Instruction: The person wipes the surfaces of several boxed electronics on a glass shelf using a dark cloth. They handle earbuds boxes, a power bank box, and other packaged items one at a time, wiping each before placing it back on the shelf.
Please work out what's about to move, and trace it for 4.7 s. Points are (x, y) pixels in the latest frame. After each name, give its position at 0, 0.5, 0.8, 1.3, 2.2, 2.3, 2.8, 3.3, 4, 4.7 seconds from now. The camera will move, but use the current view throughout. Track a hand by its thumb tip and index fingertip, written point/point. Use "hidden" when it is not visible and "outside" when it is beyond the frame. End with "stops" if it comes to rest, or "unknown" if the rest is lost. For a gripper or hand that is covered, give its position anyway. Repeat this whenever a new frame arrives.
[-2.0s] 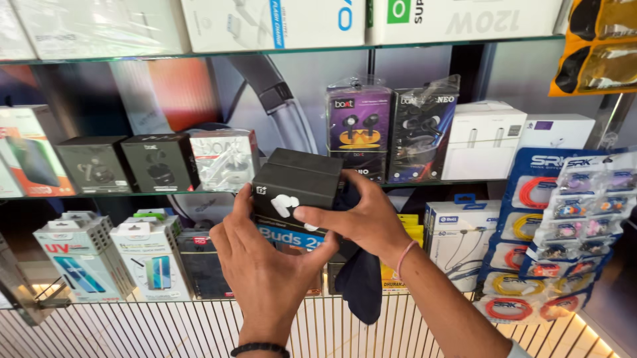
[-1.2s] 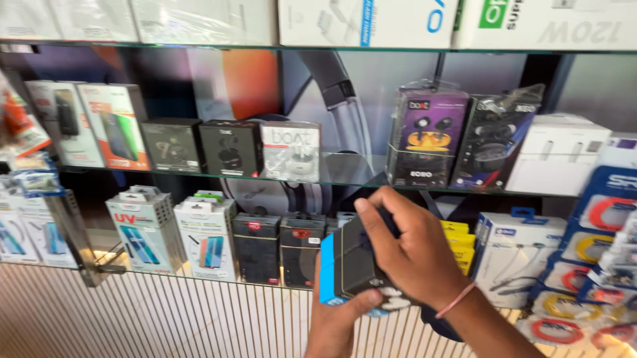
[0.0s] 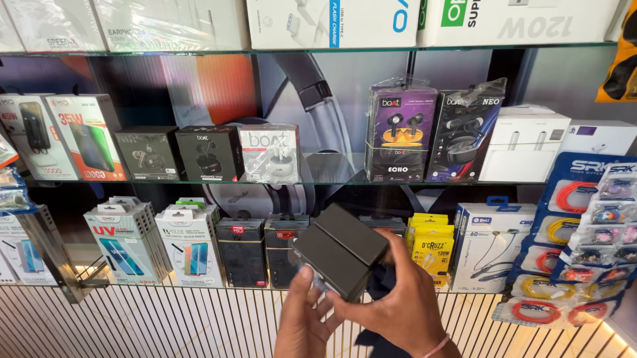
black and blue OnePlus Buds 2r box bundle: (338, 254) (327, 301) (312, 320) (327, 313) (329, 313) (324, 318) (326, 310) (349, 283) (342, 280) (360, 291)
dark navy cloth: (381, 308) (392, 320) (329, 282) (385, 333) (389, 347) (397, 328) (393, 324) (409, 326) (452, 329) (420, 353)
left hand: (304, 268)/(321, 259) (293, 296)/(312, 280) (294, 301)/(305, 274) (291, 302)/(306, 274) (293, 299)/(311, 297) (286, 303)/(311, 293) (274, 309)/(313, 279) (301, 258)/(346, 287) (345, 268)/(332, 268) (325, 271)/(349, 276)
right hand: (334, 299)/(369, 235) (393, 227)/(378, 258) (315, 260)/(323, 260) (338, 245)/(346, 253) (345, 321)/(352, 278) (352, 289)/(358, 262) (380, 232)/(378, 244) (362, 277)/(370, 264) (369, 240)/(374, 244) (376, 283)/(385, 281)

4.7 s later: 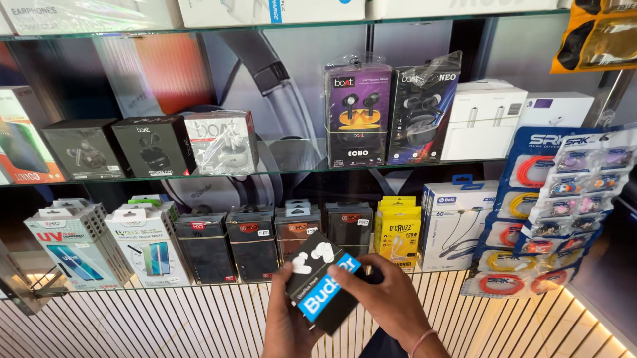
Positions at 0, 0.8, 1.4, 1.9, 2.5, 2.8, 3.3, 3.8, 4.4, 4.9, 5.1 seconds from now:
black and blue OnePlus Buds 2r box bundle: (323, 282) (332, 278) (321, 246) (278, 155) (281, 146) (280, 145) (282, 142) (282, 142) (280, 143) (251, 145) (251, 145)
dark navy cloth: (383, 340) (411, 321) (374, 309) (325, 248) (329, 244) (335, 245) (335, 254) (338, 261) (342, 262) (303, 219) (298, 187)
left hand: (285, 265)/(314, 267) (293, 269)/(311, 273) (297, 284)/(281, 235) (255, 186)/(243, 156) (264, 171)/(250, 155) (264, 166)/(250, 152) (263, 173)/(250, 150) (263, 174)/(251, 150) (262, 179)/(243, 143) (237, 196)/(213, 180) (189, 194)/(166, 180)
right hand: (336, 274)/(349, 271) (384, 231)/(379, 245) (343, 247)/(337, 226) (289, 153)/(293, 141) (289, 144)/(315, 134) (296, 148)/(314, 142) (301, 160)/(315, 156) (304, 171)/(314, 170) (303, 173)/(313, 174) (232, 140)/(253, 113) (217, 133)/(245, 80)

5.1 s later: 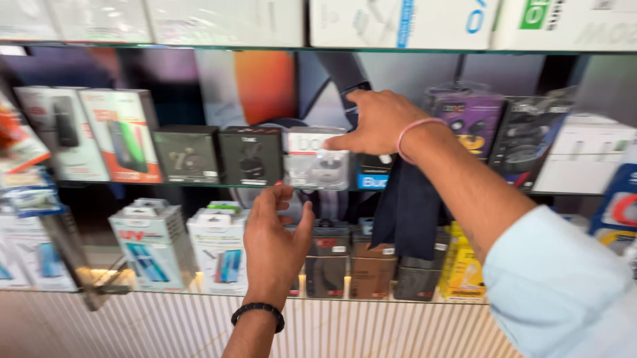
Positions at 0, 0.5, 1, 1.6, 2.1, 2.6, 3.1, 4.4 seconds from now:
white boAt earbuds box: (317, 159) (312, 159) (348, 225) (318, 262) (303, 255) (297, 254) (319, 271) (333, 279)
dark navy cloth: (408, 207) (386, 199) (430, 274) (447, 291) (368, 289) (344, 328) (368, 337) (368, 337)
left hand: (308, 207)/(286, 190) (272, 217)/(249, 203) (352, 247)/(323, 211) (322, 281)/(306, 244) (307, 281)/(283, 247) (288, 256)/(285, 234) (311, 257)/(311, 254) (322, 263)/(323, 261)
right hand: (332, 147)/(357, 97) (318, 162)/(332, 124) (371, 144)/(373, 169) (337, 190)/(340, 208) (357, 185)/(350, 205) (359, 256)/(337, 276) (337, 240)/(343, 242) (392, 214)/(375, 239)

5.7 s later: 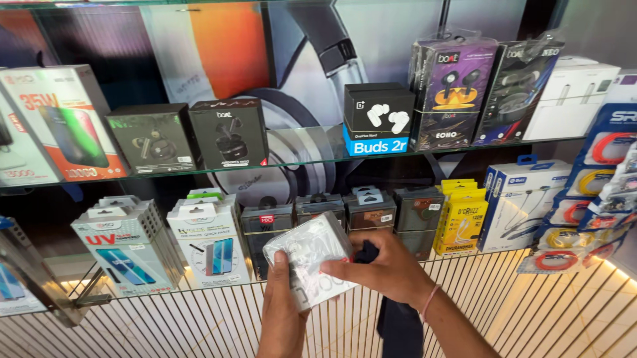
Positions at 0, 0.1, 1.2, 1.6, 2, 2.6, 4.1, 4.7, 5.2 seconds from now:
white boAt earbuds box: (311, 261) (316, 246) (313, 303) (316, 272) (339, 261) (333, 236) (308, 129) stops
dark navy cloth: (400, 323) (393, 318) (391, 297) (382, 338) (421, 305) (420, 302) (385, 251) (387, 259) (385, 261)
left hand: (276, 252)/(306, 242) (292, 248)/(301, 246) (264, 281)/(308, 248) (261, 253)/(308, 233) (295, 258)/(294, 226) (299, 241)/(291, 225) (297, 155)/(278, 149) (297, 166)/(281, 154) (298, 168)/(285, 155)
right hand: (330, 264)/(334, 260) (327, 266)/(343, 257) (367, 197)/(366, 223) (329, 295)/(329, 247) (353, 272)/(350, 249) (364, 232)/(359, 217) (331, 145)/(349, 136) (334, 155)/(347, 147) (335, 160)/(347, 159)

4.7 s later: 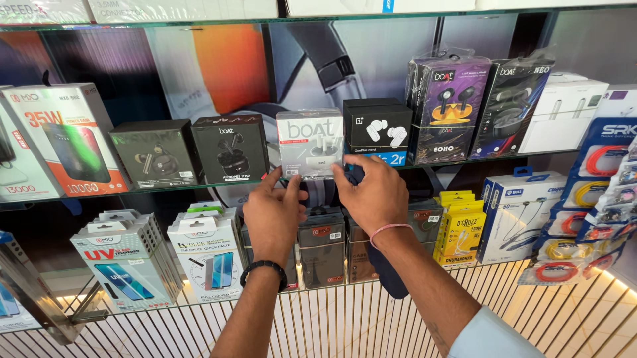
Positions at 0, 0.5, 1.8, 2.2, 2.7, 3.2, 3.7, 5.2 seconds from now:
black boAt Airdopes box: (231, 149) (231, 149) (231, 149) (230, 151) (227, 165) (253, 236) (271, 273) (269, 243)
dark navy cloth: (388, 271) (386, 273) (308, 219) (319, 219) (307, 230) (299, 309) (333, 299) (352, 312)
left hand: (298, 179)/(282, 167) (299, 181)/(286, 168) (226, 207)/(219, 213) (194, 219)/(195, 230) (194, 211)/(149, 202) (245, 226)/(255, 220) (283, 296)/(257, 263) (267, 251)/(266, 229)
right hand: (335, 168)/(347, 160) (336, 172)/(348, 171) (227, 144)/(262, 82) (230, 165)/(258, 118) (235, 177)/(260, 135) (278, 195)/(289, 190) (279, 189)/(291, 208) (293, 197)/(290, 207)

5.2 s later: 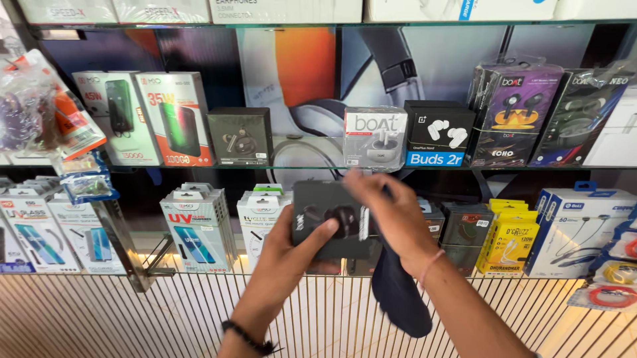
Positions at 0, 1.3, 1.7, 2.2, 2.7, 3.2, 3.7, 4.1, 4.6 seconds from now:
black boAt Airdopes box: (329, 219) (322, 237) (335, 249) (338, 251) (309, 241) (321, 251) (305, 236) (297, 173) (301, 142)
dark navy cloth: (400, 288) (372, 318) (369, 345) (397, 323) (351, 337) (350, 354) (374, 294) (360, 243) (344, 229)
left hand: (329, 224)/(325, 207) (311, 238)/(304, 228) (330, 253)/(328, 243) (335, 257)/(330, 248) (300, 248)/(304, 230) (321, 262)/(322, 249) (297, 259)/(292, 236) (288, 201)/(273, 180) (298, 167)/(280, 149)
right hand: (355, 180)/(348, 190) (339, 227)/(338, 234) (391, 208)/(363, 220) (395, 197)/(379, 215) (373, 227)/(351, 251) (375, 244)/(343, 240) (333, 243)/(336, 219) (322, 167)/(329, 168) (312, 147)/(324, 136)

